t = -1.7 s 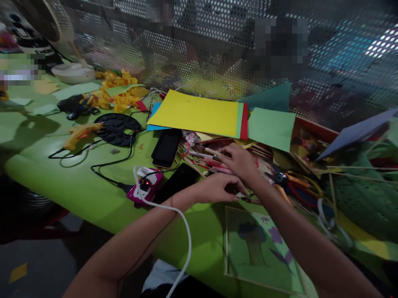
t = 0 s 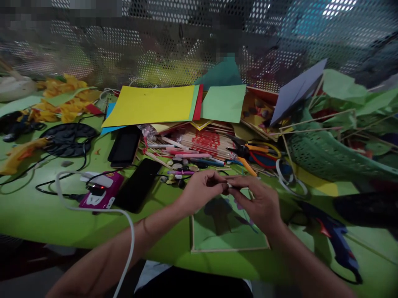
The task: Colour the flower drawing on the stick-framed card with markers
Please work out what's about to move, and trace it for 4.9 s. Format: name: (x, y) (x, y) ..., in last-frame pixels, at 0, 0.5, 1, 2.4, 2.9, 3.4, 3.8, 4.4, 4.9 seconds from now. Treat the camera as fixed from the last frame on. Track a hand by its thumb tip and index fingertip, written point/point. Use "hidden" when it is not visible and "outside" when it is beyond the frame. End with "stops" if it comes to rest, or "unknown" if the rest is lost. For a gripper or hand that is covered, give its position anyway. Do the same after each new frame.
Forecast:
left hand: (234, 187)/(225, 186) (232, 184)/(226, 185) (232, 187)/(226, 186) (234, 183)/(227, 186) (234, 185)/(227, 185) (233, 183)/(229, 185) (230, 183)/(226, 187) (226, 183)/(228, 184) (221, 187)/(222, 188)

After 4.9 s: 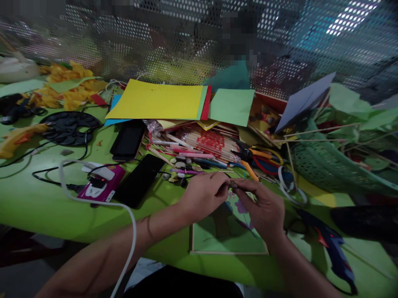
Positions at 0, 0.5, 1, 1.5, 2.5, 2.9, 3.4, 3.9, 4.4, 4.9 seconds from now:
small dark pebble with white tape: (233, 185) (243, 179) (244, 182) (243, 187) (234, 187) (235, 190) (235, 190) (234, 191) stops
left hand: (225, 188)/(226, 189) (218, 196)/(216, 201) (138, 284)/(130, 290) (233, 194)/(233, 194) (239, 187)/(227, 187) (239, 191)/(230, 193) (240, 189)/(231, 195) (241, 191)/(228, 196) (243, 196)/(229, 196) (244, 194)/(230, 198)
right hand: (237, 188)/(235, 186) (245, 182)/(243, 177) (248, 184)/(246, 181) (247, 192)/(246, 185) (237, 192)/(237, 185) (237, 191)/(238, 188) (238, 190)/(239, 186) (237, 192)/(238, 189) stops

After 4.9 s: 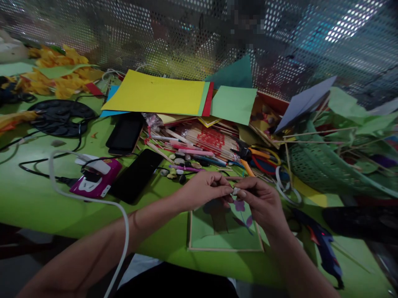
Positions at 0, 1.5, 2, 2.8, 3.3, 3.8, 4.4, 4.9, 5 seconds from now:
small dark pebble with white tape: (235, 192) (233, 185) (233, 186) (233, 188) (233, 186) (249, 182) (244, 203) stops
left hand: (245, 192)/(230, 195) (241, 187)/(233, 187) (239, 189)/(229, 187) (238, 191)/(230, 184) (237, 189)/(227, 179) (226, 170)/(219, 175) (212, 161)/(212, 154) (214, 163)/(214, 156) (214, 164)/(214, 156)
right hand: (237, 192)/(238, 189) (238, 187)/(235, 183) (238, 188)/(237, 191) (238, 188)/(238, 185) (234, 189)/(234, 184) (249, 183)/(250, 180) (245, 206)/(244, 204) stops

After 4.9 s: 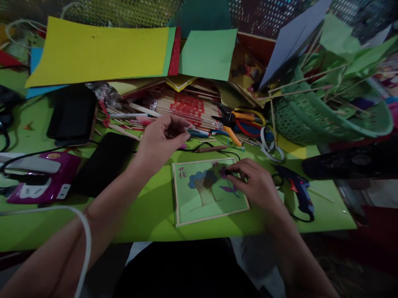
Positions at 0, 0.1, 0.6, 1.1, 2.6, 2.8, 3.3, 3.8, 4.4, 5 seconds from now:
small dark pebble with white tape: (227, 172) (227, 172) (225, 172) (227, 169) (201, 144) (201, 147) (204, 146) (200, 141) (197, 140) (198, 145)
thin white tape roll: (268, 140) (268, 140) (268, 140) (268, 140) (294, 137) (293, 127) (228, 127) (229, 126) (261, 134) (262, 135)
thin white tape roll: (275, 153) (275, 153) (275, 153) (275, 153) (273, 133) (276, 131) (223, 125) (230, 124) (221, 128) (221, 128)
left hand: (189, 136)/(188, 127) (190, 137)/(188, 127) (193, 138)/(190, 130) (213, 162)/(212, 161) (205, 147)/(202, 140) (206, 147)/(204, 144) (211, 150)/(208, 146) (205, 143)/(201, 140) (200, 141)/(199, 137) (201, 145)/(202, 136)
right hand: (229, 174)/(227, 172) (228, 174)/(227, 171) (228, 175)/(228, 173) (230, 172)/(230, 170) (309, 125)/(302, 129) (316, 114)/(304, 120) (247, 125)/(243, 126) (227, 138)/(225, 140) (268, 127)/(255, 127) (268, 126)/(260, 126)

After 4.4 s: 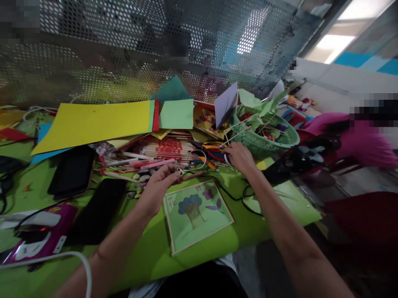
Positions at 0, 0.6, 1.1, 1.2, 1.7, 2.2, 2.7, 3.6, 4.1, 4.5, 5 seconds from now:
small dark pebble with white tape: (180, 172) (181, 175) (186, 176) (185, 179) (179, 175) hidden hidden (177, 171) stops
thin white tape roll: (228, 158) (229, 159) (204, 164) (198, 166) (186, 162) (192, 158) (194, 162) (197, 161) stops
left hand: (181, 173)/(181, 170) (182, 175)/(183, 169) (188, 179)/(186, 176) (190, 180)/(188, 177) (184, 174)/(184, 175) (174, 169)/(177, 166) (175, 172)/(180, 172) (182, 172)/(176, 170) (181, 172)/(178, 165) (181, 173)/(178, 166) (178, 169)/(177, 165)
right hand: (231, 153)/(223, 154) (230, 152)/(226, 153) (203, 155)/(200, 154) (198, 157)/(196, 157) (187, 176)/(184, 164) (191, 173)/(187, 175) (189, 176)/(189, 178) (196, 168)/(195, 169) stops

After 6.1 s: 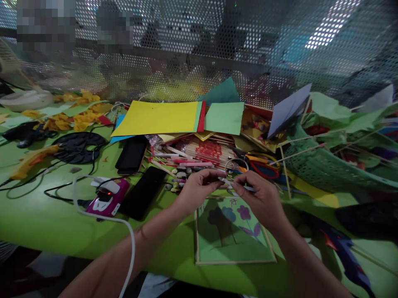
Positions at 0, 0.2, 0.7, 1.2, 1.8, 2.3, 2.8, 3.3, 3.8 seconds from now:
left hand: (227, 184)/(225, 176) (227, 186)/(225, 176) (228, 184)/(227, 177) (227, 183)/(226, 179) (227, 184)/(224, 179) (228, 186)/(222, 180) (231, 189)/(223, 183) (231, 190)/(222, 187) (224, 180)/(219, 177)
right hand: (233, 183)/(235, 188) (233, 183)/(235, 189) (231, 184)/(234, 190) (231, 184)/(234, 190) (230, 185)/(233, 190) (231, 184)/(230, 187) (232, 183)/(226, 182) (233, 182)/(227, 183) (246, 173)/(242, 165)

